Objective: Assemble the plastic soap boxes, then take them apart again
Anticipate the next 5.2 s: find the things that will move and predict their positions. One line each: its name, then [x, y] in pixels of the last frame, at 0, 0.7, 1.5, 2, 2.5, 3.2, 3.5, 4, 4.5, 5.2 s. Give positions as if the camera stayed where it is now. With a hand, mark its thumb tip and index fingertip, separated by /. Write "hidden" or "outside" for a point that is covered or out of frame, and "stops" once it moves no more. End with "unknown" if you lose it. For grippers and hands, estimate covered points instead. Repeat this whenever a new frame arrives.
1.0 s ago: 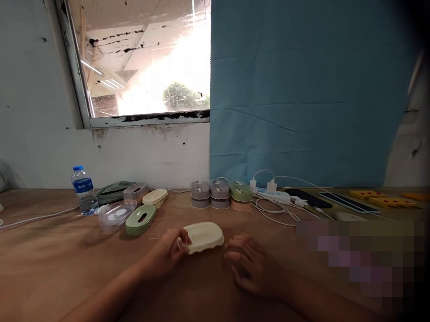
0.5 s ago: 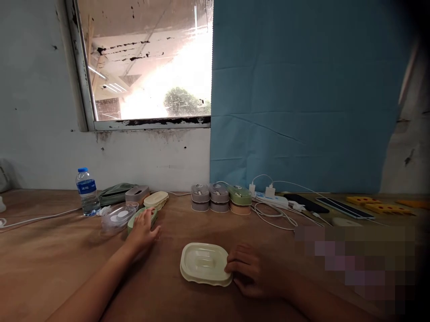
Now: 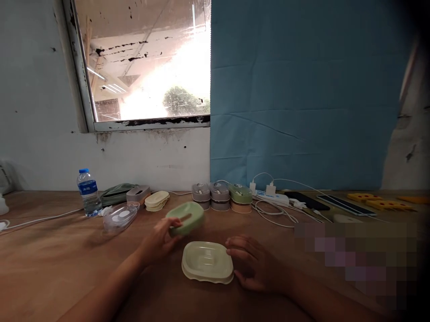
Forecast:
cream soap box base: [208, 262] [209, 273] stops
green slotted soap box insert: [185, 218] [207, 262] [206, 264] [207, 262] [207, 263] [207, 263] [205, 260] [205, 260] [207, 264] [210, 265]
clear soap box lid with sticker: [120, 217] [120, 217] [120, 214] [181, 221] [191, 221] [183, 221] [184, 225] [189, 236] [207, 251] [210, 256]
left hand: [177, 238]/[178, 225] [189, 282]/[198, 263] [124, 211]/[125, 205] [162, 213]/[161, 206] [171, 226]/[168, 215] [181, 256]/[173, 241] [184, 261]/[175, 248] [194, 277]/[186, 260] [181, 283]/[185, 231] [186, 281]/[188, 233]
right hand: [241, 270]/[228, 255] [238, 279]/[222, 269] [240, 279]/[221, 273] [238, 281]/[222, 272] [239, 282]/[223, 271] [241, 283]/[223, 268] [237, 280]/[222, 256] [199, 276]/[197, 228] [224, 283]/[209, 240] [225, 288]/[206, 244]

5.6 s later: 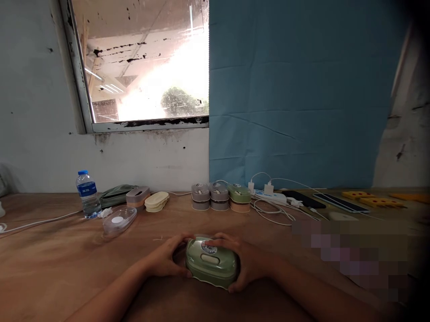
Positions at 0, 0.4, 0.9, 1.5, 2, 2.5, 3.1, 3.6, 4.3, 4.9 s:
cream soap box base: [211, 270] [211, 271] [199, 256] hidden hidden hidden hidden hidden hidden hidden
green slotted soap box insert: [212, 264] [212, 265] [200, 249] [174, 212] [181, 202] stops
clear soap box lid with sticker: [211, 255] [211, 256] [200, 241] [175, 206] [182, 197] stops
cream soap box base: [157, 199] [157, 199] [157, 199] [157, 199] [157, 199] [157, 198] [162, 195] [207, 271] [206, 272] [207, 276]
gray slotted soap box insert: [137, 194] [137, 194] [137, 194] [137, 194] [137, 194] [137, 194] [137, 194] [137, 194] [158, 189] [207, 266]
left hand: [188, 280]/[194, 238] [186, 280]/[195, 241] [178, 245]/[183, 223] [164, 227]/[166, 225] [163, 226]/[165, 226] [161, 212]/[165, 204] [162, 209]/[163, 200] [178, 264]/[187, 249] [156, 201]/[154, 191] [187, 288]/[197, 270]
right hand: [237, 297]/[207, 245] [237, 299]/[207, 246] [228, 262]/[214, 246] [178, 219]/[176, 212] [181, 211]/[182, 204] [224, 254]/[220, 255] [246, 266]/[237, 260] [242, 283]/[225, 273] [240, 280]/[226, 260] [233, 297]/[211, 267]

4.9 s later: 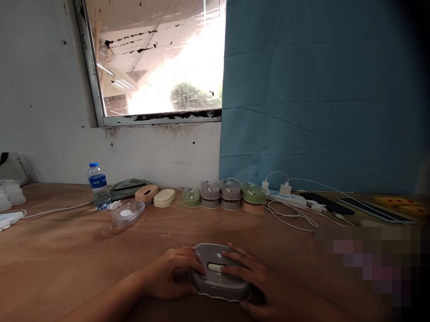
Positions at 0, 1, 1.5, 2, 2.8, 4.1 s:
cream soap box base: [219, 281] [223, 282] [223, 282] [223, 282] [220, 279] [214, 264]
gray slotted soap box insert: [219, 270] [221, 272] [225, 275] [225, 275] [220, 272] [215, 257]
clear soap box lid with sticker: [128, 214] [150, 197] [219, 233] [223, 221] [221, 261] [216, 248]
left hand: [196, 291]/[207, 272] [147, 195]/[135, 198] [197, 221]/[182, 221] [216, 260]/[200, 255] [200, 255]/[198, 242] [191, 238]/[189, 243]
right hand: [247, 307]/[222, 270] [249, 303]/[228, 248] [241, 266]/[240, 214] [225, 255]/[219, 205] [250, 312]/[218, 249] [219, 286]/[221, 245]

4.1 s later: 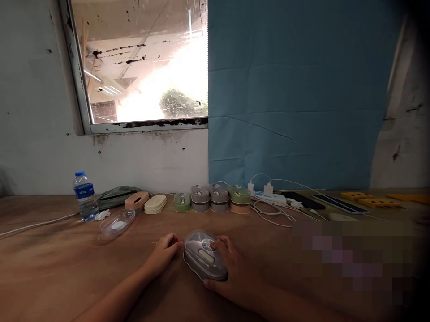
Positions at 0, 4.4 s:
gray slotted soap box insert: [205, 258] [182, 195]
clear soap box lid with sticker: [206, 249] [182, 190]
left hand: [182, 241]/[180, 247] [166, 200]/[162, 195]
right hand: [209, 286]/[211, 246] [251, 267]/[240, 264]

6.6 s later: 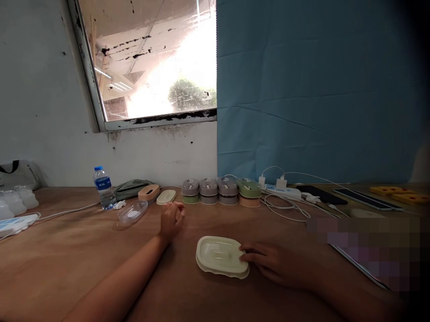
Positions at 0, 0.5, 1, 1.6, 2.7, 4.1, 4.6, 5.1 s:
pink slotted soap box insert: [149, 193] [150, 191] [153, 184] [213, 229] [221, 254] [220, 254] [218, 254] [220, 258]
clear soap box lid with sticker: [132, 213] [132, 213] [132, 213] [132, 213] [132, 213] [201, 213] [201, 217] [199, 222]
left hand: [182, 211]/[183, 209] [153, 198]/[155, 191] [157, 195]/[161, 192] [196, 251]/[197, 241] [163, 213]/[170, 206] [179, 199]/[180, 198] [186, 218]/[181, 216] [207, 254]/[194, 234]
right hand: [259, 263]/[241, 261] [256, 263]/[240, 262] [256, 262]/[240, 262] [256, 258]/[242, 226] [255, 264]/[237, 256] [249, 256]/[232, 241] [244, 259]/[229, 245] [240, 271]/[225, 239]

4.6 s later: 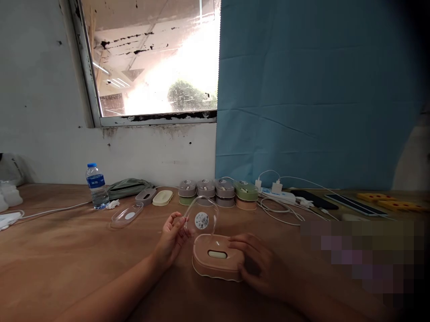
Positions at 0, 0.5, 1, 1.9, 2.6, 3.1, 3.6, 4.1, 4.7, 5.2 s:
clear soap box lid with sticker: [201, 219] [200, 224] [209, 226] [214, 248] [216, 247] stops
left hand: [186, 219]/[179, 217] [208, 258]/[194, 237] [198, 240]/[200, 226] [191, 222]/[196, 220] [188, 220]/[189, 220] [199, 238]/[199, 232] [199, 244]/[201, 234] [202, 242]/[203, 233] [202, 238]/[205, 230] [173, 210]/[176, 203]
right hand: [245, 264]/[229, 248] [241, 276]/[226, 243] [243, 276]/[222, 249] [239, 267]/[230, 241] [237, 270]/[233, 243] [235, 272]/[234, 245] [236, 268]/[235, 244] [244, 281]/[233, 237] [247, 284]/[238, 247] [247, 283]/[239, 247]

